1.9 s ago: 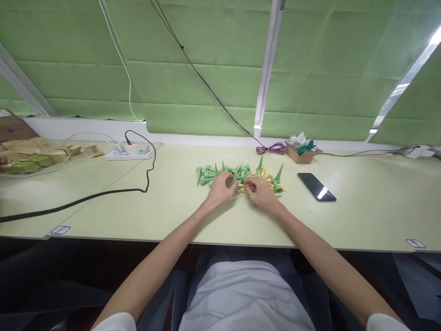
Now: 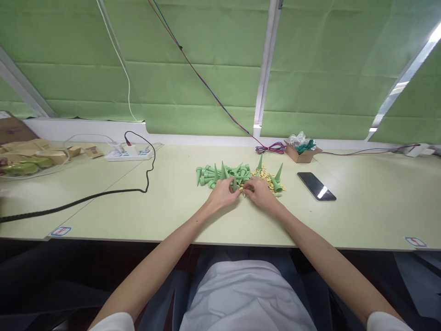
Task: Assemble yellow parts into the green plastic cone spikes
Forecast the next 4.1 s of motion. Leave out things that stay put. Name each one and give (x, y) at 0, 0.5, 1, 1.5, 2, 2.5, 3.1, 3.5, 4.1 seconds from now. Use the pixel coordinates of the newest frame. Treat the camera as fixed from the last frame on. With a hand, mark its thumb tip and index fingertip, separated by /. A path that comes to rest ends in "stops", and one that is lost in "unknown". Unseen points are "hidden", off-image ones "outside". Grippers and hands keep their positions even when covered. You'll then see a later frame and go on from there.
small yellow plastic part: (243, 188) (246, 184) (243, 184) (243, 183) (242, 180) (251, 173) stops
left hand: (238, 190)/(236, 191) (240, 182)/(234, 180) (244, 190)/(244, 192) (242, 187)/(244, 190) (241, 183)/(244, 183) (238, 175)/(236, 174) (242, 189)/(238, 192) (243, 185)/(241, 187) (236, 171)/(237, 177)
right hand: (244, 190)/(244, 191) (247, 183)/(246, 184) (245, 180)/(245, 182) (244, 179)/(246, 180) (245, 179)/(242, 180) (252, 172)/(252, 176) (252, 173)/(251, 179) stops

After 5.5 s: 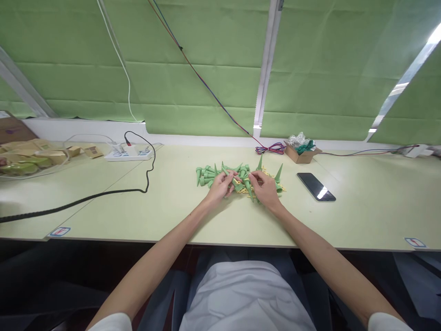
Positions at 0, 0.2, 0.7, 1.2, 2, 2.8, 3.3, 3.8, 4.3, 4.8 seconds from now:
green plastic cone spike: (236, 187) (234, 188) (235, 189) (232, 180) stops
small yellow plastic part: (249, 175) (248, 175) (246, 178) (244, 179) (242, 180) (241, 181) (243, 181) (241, 181) (241, 181) (244, 179)
left hand: (236, 171)/(237, 175) (235, 172)/(234, 178) (238, 173)/(234, 182) (244, 180)/(239, 183) stops
right hand: (250, 175)/(248, 179) (248, 176)/(246, 180) (246, 179)/(245, 183) (244, 180)/(243, 185) (244, 181)/(242, 184) (243, 181)/(246, 188) (244, 179)/(251, 191) (242, 183)/(240, 185) (242, 182)/(247, 192) (244, 179)/(244, 186)

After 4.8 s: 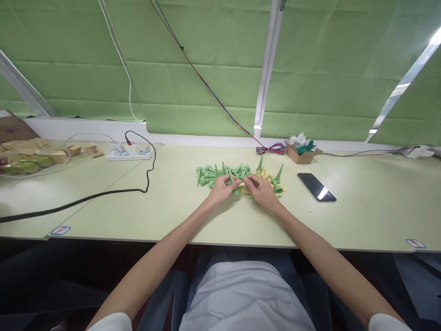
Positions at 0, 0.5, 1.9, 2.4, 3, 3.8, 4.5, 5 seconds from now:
right hand: (245, 179)/(244, 186) (244, 183)/(243, 187) (243, 183)/(246, 190) (244, 180)/(254, 192) (242, 183)/(245, 187) (243, 185)/(244, 190) (244, 181)/(246, 191) (245, 181)/(249, 191)

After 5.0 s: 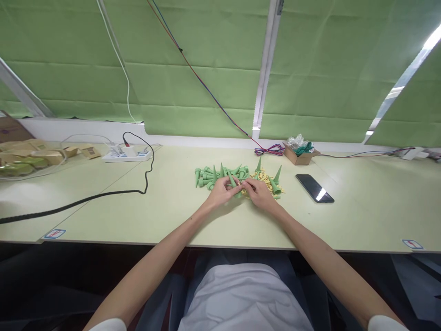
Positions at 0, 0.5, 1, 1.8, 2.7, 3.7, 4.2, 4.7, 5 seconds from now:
green plastic cone spike: (233, 182) (236, 186) (238, 189) stops

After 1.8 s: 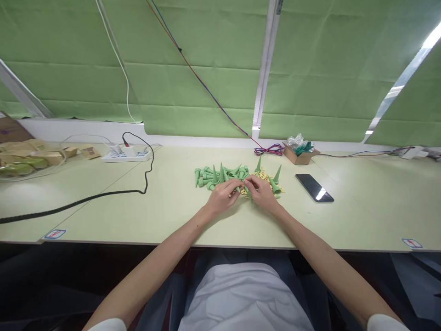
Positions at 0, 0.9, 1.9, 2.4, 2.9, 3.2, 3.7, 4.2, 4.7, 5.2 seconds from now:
right hand: (244, 181)/(244, 187) (245, 181)/(248, 190) (245, 180)/(250, 190) (246, 181)/(251, 192) (245, 181)/(254, 192) (245, 180)/(252, 192) stops

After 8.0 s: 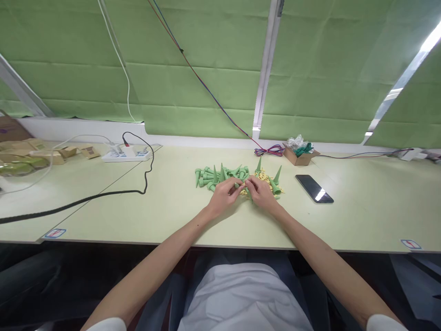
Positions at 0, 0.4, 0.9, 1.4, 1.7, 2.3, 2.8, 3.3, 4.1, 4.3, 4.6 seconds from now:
right hand: (246, 181)/(248, 189) (246, 181)/(249, 189) (246, 181)/(249, 190) (246, 182)/(250, 191) (245, 183)/(249, 191) (246, 182)/(252, 191) (245, 182)/(250, 191) (245, 182)/(252, 192) (239, 188)/(239, 185) (241, 186)/(238, 187) (243, 184)/(242, 188)

